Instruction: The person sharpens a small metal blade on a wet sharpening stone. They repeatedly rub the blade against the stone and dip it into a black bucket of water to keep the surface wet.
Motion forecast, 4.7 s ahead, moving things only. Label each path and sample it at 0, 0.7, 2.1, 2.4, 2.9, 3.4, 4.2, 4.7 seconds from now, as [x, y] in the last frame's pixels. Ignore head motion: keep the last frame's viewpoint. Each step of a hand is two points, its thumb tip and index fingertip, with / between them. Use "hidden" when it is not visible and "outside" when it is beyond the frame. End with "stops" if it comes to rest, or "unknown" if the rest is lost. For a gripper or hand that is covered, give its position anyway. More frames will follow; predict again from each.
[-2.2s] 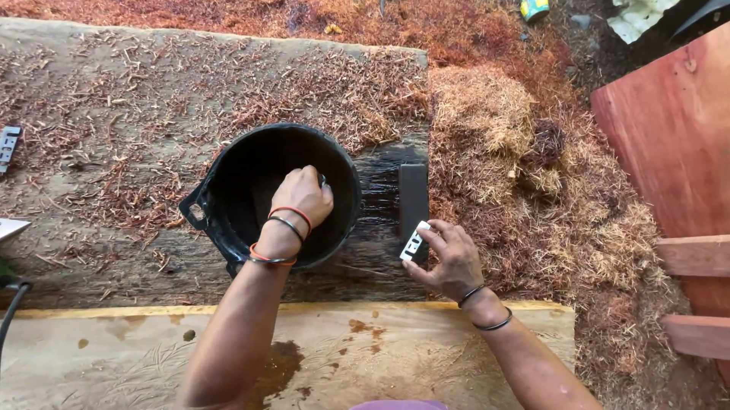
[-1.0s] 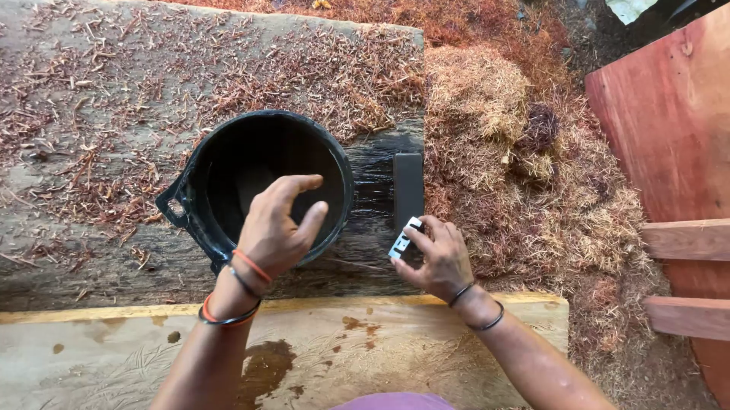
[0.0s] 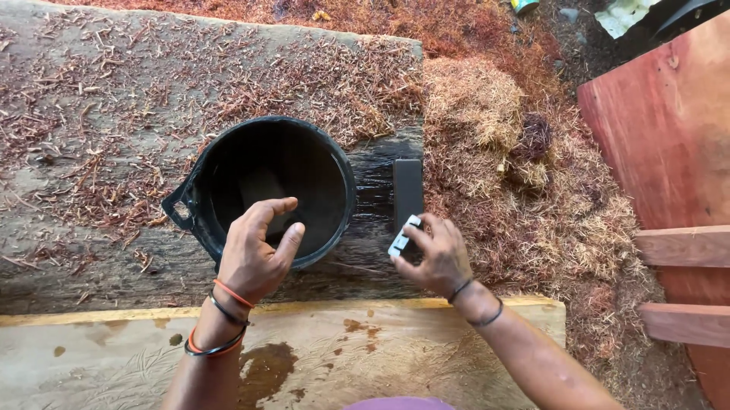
small slotted metal planer blade: [404, 237] [413, 192] [420, 169] [401, 280] [399, 297] [398, 304] [383, 326] [378, 338]
left hand: [300, 225]/[292, 203] [295, 235]/[287, 212] [323, 249]/[314, 222] [348, 265]/[364, 239] [367, 307]/[381, 279] [365, 305]/[381, 283] [368, 300]/[381, 287] [366, 295]/[383, 288]
right hand: [395, 256]/[409, 229] [401, 211]/[416, 187] [409, 187]/[433, 157] [384, 322]/[436, 258] [379, 343]/[439, 285] [378, 354]/[438, 291] [368, 378]/[420, 312] [363, 389]/[412, 325]

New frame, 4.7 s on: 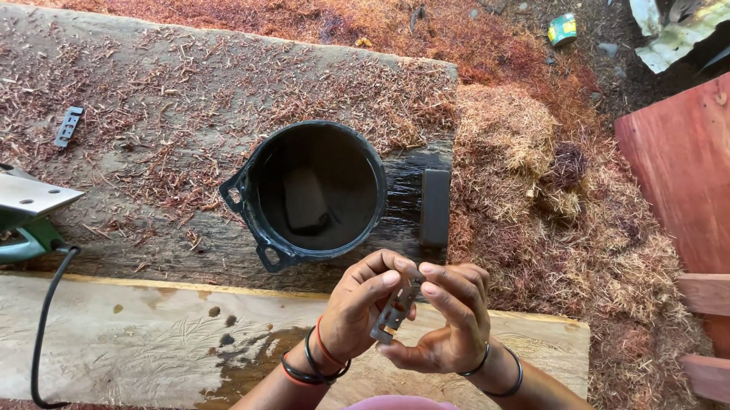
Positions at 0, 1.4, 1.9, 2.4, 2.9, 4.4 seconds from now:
small slotted metal planer blade: [398, 305] [425, 327] stops
left hand: [390, 271]/[405, 268] [414, 317]/[422, 313] [416, 322]/[422, 313] stops
right hand: [382, 348]/[430, 286] [432, 346]/[444, 280] [435, 340]/[445, 284] [442, 341]/[443, 289] [449, 327]/[445, 292] [450, 323]/[444, 286]

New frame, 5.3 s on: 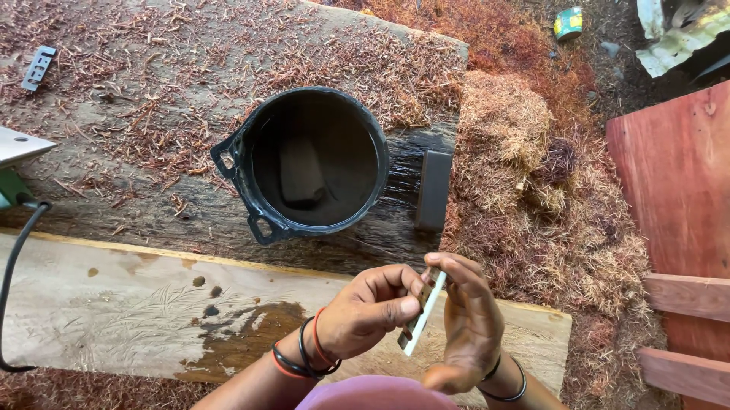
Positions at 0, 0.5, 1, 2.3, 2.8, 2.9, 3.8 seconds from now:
small slotted metal planer blade: [423, 311] [415, 288] [443, 225] [441, 184] [430, 233] [431, 222] [423, 229]
left hand: [411, 305]/[417, 300] [407, 281]/[428, 277] [351, 170]/[344, 156] [397, 199]/[395, 179] [335, 202]/[327, 179] [340, 204]/[331, 180] [334, 210]/[324, 184]
right hand: [432, 385]/[451, 260] [403, 338]/[436, 248] [432, 249]/[454, 211] [429, 200]/[447, 181] [419, 252]/[434, 227] [420, 243]/[435, 217] [412, 249]/[427, 221]

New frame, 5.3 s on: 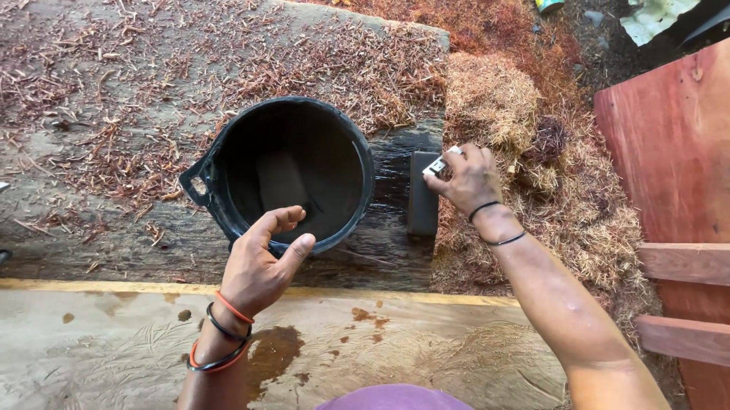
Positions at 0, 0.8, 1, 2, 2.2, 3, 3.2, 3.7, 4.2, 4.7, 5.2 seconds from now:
small slotted metal planer blade: [440, 163] [432, 173] [431, 188] [416, 230] [411, 220] [412, 235] [413, 211] [439, 148] [421, 257] [403, 252] [423, 196]
left hand: [311, 240]/[298, 213] [313, 241]/[300, 213] [309, 241]/[297, 213] [310, 244]/[298, 214] [314, 244]/[300, 214] [311, 245]/[297, 215] [317, 247]/[303, 217] [333, 253]/[317, 218] [418, 278]/[419, 229] [406, 260]/[398, 224] [388, 251]/[367, 216]
right hand: [425, 182]/[448, 163] [418, 192]/[438, 171] [420, 204]/[438, 183] [407, 251]/[420, 227] [402, 242]/[416, 217] [401, 258]/[415, 230] [403, 234]/[418, 208] [430, 157]/[448, 148] [454, 242]/[411, 259] [397, 292]/[417, 239] [416, 215]/[433, 183]

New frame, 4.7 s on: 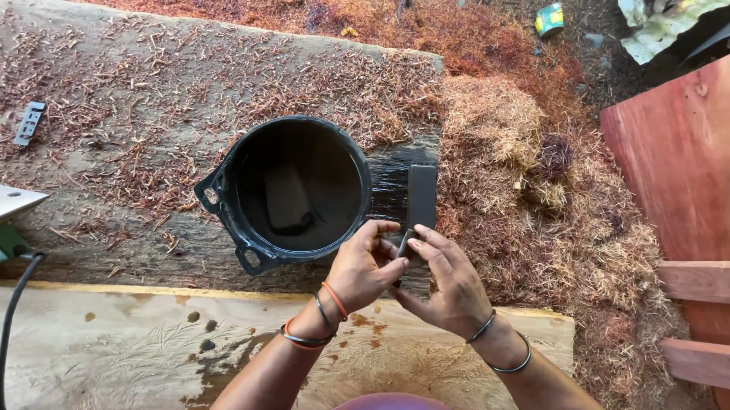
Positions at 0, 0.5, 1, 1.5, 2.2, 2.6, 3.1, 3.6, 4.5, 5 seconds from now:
small slotted metal planer blade: [401, 253] [426, 204] [426, 206] [417, 180] [417, 181] [412, 167] [403, 177] [422, 194] [420, 178] [425, 224]
left hand: [405, 261]/[398, 228] [386, 251]/[368, 219] [374, 256]/[360, 225] [356, 258]/[346, 228] [345, 266]/[336, 236] [325, 266]/[312, 236] [330, 277]/[318, 245] [339, 269]/[330, 242] [347, 269]/[338, 239] [340, 263]/[332, 236]
right hand: [395, 291]/[414, 240] [420, 222]/[436, 191] [419, 227]/[433, 203] [417, 202]/[423, 174] [421, 197]/[420, 178] [420, 180]/[412, 166] [414, 198]/[411, 179] [437, 213]/[422, 186] [426, 196]/[421, 174] [437, 237]/[427, 214]

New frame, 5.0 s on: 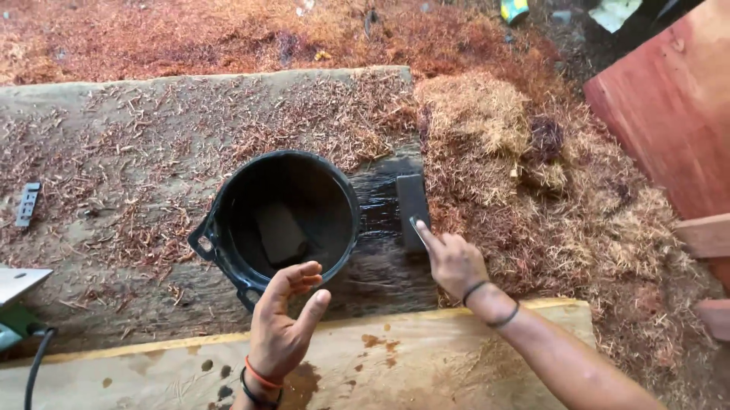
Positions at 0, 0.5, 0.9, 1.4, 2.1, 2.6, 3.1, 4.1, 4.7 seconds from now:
small slotted metal planer blade: [417, 231] [404, 189] [404, 185] [411, 228] [410, 213] [413, 216] [403, 187] [416, 208] [408, 167]
left hand: [327, 290]/[316, 264] [331, 295]/[320, 266] [331, 296]/[319, 268] [330, 293]/[320, 264] [327, 296]/[315, 262] [328, 299]/[318, 266] [333, 298]/[322, 264] [328, 299]/[316, 266] [335, 303]/[323, 267]
right hand: [432, 242]/[418, 221] [414, 196]/[403, 181] [414, 199]/[403, 178] [423, 234]/[410, 214] [424, 228]/[413, 206] [426, 230]/[415, 208] [416, 200]/[404, 182] [425, 219]/[414, 197] [419, 181]/[411, 161]

